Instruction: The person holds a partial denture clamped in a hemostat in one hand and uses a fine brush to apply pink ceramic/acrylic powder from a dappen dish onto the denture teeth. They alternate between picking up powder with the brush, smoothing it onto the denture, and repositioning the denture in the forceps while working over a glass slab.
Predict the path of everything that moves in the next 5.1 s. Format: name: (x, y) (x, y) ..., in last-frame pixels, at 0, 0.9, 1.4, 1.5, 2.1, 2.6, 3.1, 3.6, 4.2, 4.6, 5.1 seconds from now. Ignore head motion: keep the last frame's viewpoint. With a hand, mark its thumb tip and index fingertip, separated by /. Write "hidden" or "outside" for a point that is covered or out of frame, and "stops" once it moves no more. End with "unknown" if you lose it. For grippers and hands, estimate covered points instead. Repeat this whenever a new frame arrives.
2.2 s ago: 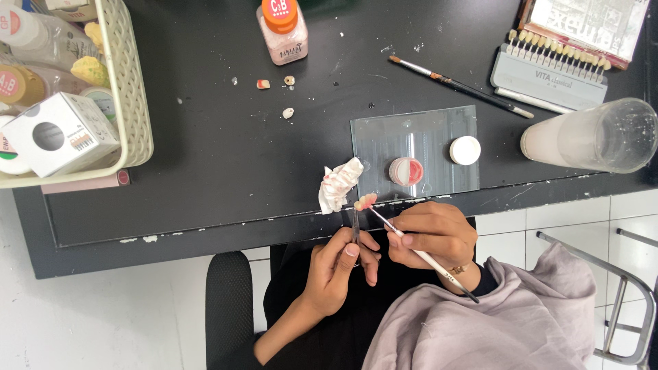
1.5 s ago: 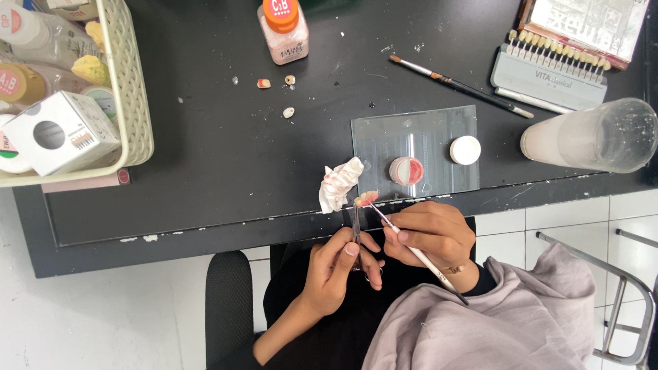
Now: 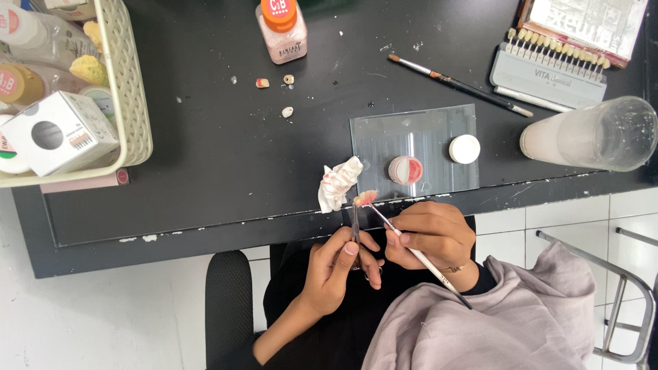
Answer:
right hand: (384, 228)/(409, 232) (390, 227)/(414, 232) (389, 225)/(414, 230) (390, 226)/(414, 231) (385, 224)/(407, 226) (389, 226)/(410, 228) (391, 226)/(414, 228) (399, 229)/(422, 233) (392, 227)/(417, 232) stops

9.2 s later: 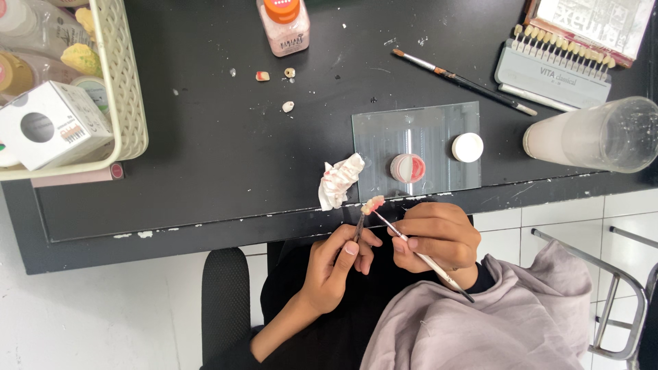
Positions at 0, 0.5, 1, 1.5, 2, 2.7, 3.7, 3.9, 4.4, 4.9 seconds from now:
white fine brush with black end: (424, 256) (424, 258) (425, 258) (423, 257) (463, 242) (535, 205) (541, 204) (543, 201) (536, 202) (529, 192)
partial denture with pink gum: (373, 205) (372, 205) (373, 205) (373, 205) (373, 203) (375, 205) (375, 200) (374, 196) (370, 188) (362, 189)
right hand: (390, 234)/(418, 235) (392, 234)/(419, 235) (391, 232)/(419, 235) (390, 233)/(418, 235) (435, 216)/(452, 218) (485, 189)/(480, 176) (489, 175)/(484, 166) (492, 173)/(488, 164) (487, 175)/(482, 165) (480, 163)/(477, 159)

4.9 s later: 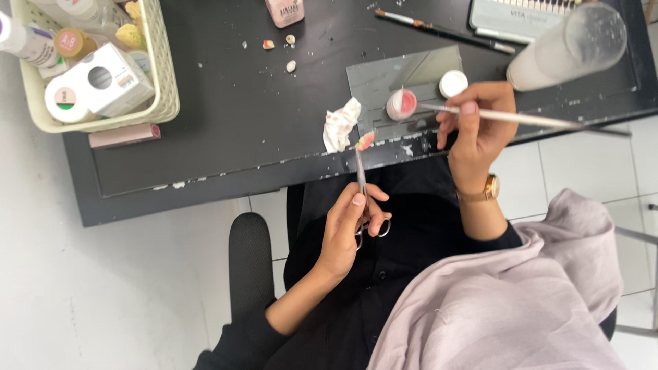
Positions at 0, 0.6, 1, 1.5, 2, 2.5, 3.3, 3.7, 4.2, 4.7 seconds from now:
white fine brush with black end: (519, 118) (504, 105) (473, 112) (488, 135) (464, 289) (454, 295) (442, 268) (420, 240) (434, 232) (432, 248)
metal hemostat forceps: (364, 195) (376, 218) (375, 224) (361, 232) (349, 231) (349, 230) (354, 211) (363, 217) (371, 230) (348, 235)
partial denture with pink gum: (365, 141) (387, 167) (389, 181) (375, 202) (357, 204) (357, 200) (326, 175) (339, 187) (351, 189) (316, 203)
left hand: (360, 195)/(383, 200) (369, 214)/(390, 224) (369, 223)/(381, 239) (360, 239)/(366, 248) (350, 243)/(359, 240) (348, 238)/(362, 236) (360, 227)/(358, 204) (358, 226)/(355, 206) (354, 231)/(360, 214) (338, 236)/(353, 251)
right hand: (470, 99)/(468, 99) (452, 89)/(470, 92) (421, 96)/(438, 97) (451, 107)/(471, 103) (418, 250)/(436, 258) (414, 262)/(428, 266) (386, 233)/(392, 226) (355, 209)/(361, 195) (367, 216)/(360, 209) (380, 217)/(363, 202)

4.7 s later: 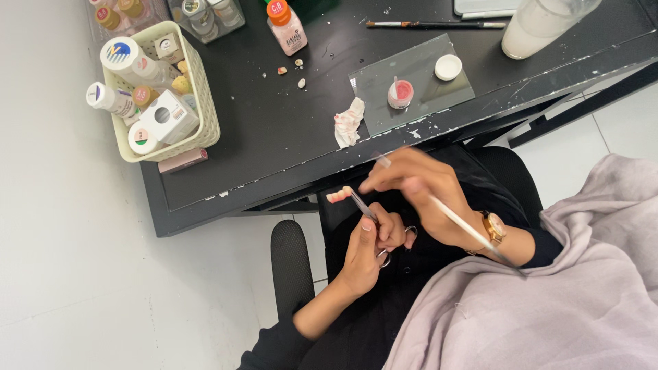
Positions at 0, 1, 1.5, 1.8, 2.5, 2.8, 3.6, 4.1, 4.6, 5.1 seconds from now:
white fine brush with black end: (452, 216) (449, 253) (454, 250) (459, 250) (458, 255) (466, 211) (497, 64) (510, 67) (518, 127) (493, 216)
metal hemostat forceps: (373, 221) (381, 237) (380, 236) (382, 237) (383, 237) (380, 231) stops
partial denture with pink gum: (339, 194) (344, 217) (345, 221) (349, 224) (353, 225) (346, 220) stops
left hand: (363, 221)/(382, 238) (395, 240)/(414, 233) (393, 234)/(412, 229) (395, 236)/(415, 231) (395, 237)/(414, 232) (390, 227)/(406, 238) (390, 225)/(396, 246) (389, 225)/(397, 248) (389, 223)/(395, 246) (389, 224)/(402, 241)
right hand: (394, 192)/(379, 183) (382, 231)/(400, 227) (384, 232)/(403, 228) (387, 234)/(404, 229) (383, 239)/(403, 232) (408, 196)/(428, 185) (429, 65)/(439, 83) (445, 60)/(451, 84) (452, 106)/(452, 108) (411, 212)/(419, 203)

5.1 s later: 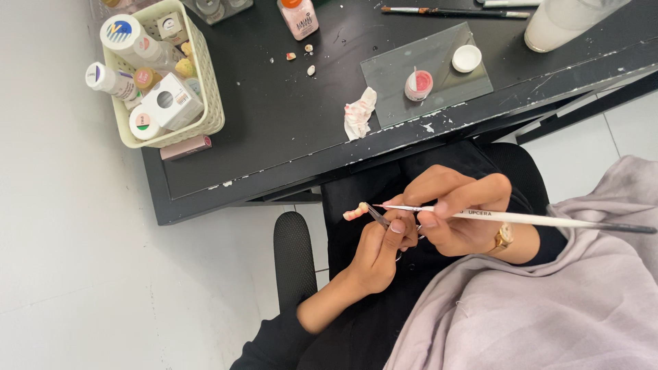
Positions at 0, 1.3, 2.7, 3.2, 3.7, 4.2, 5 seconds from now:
white fine brush with black end: (512, 218) (508, 240) stops
right hand: (424, 211)/(433, 202) (399, 228)/(423, 219) stops

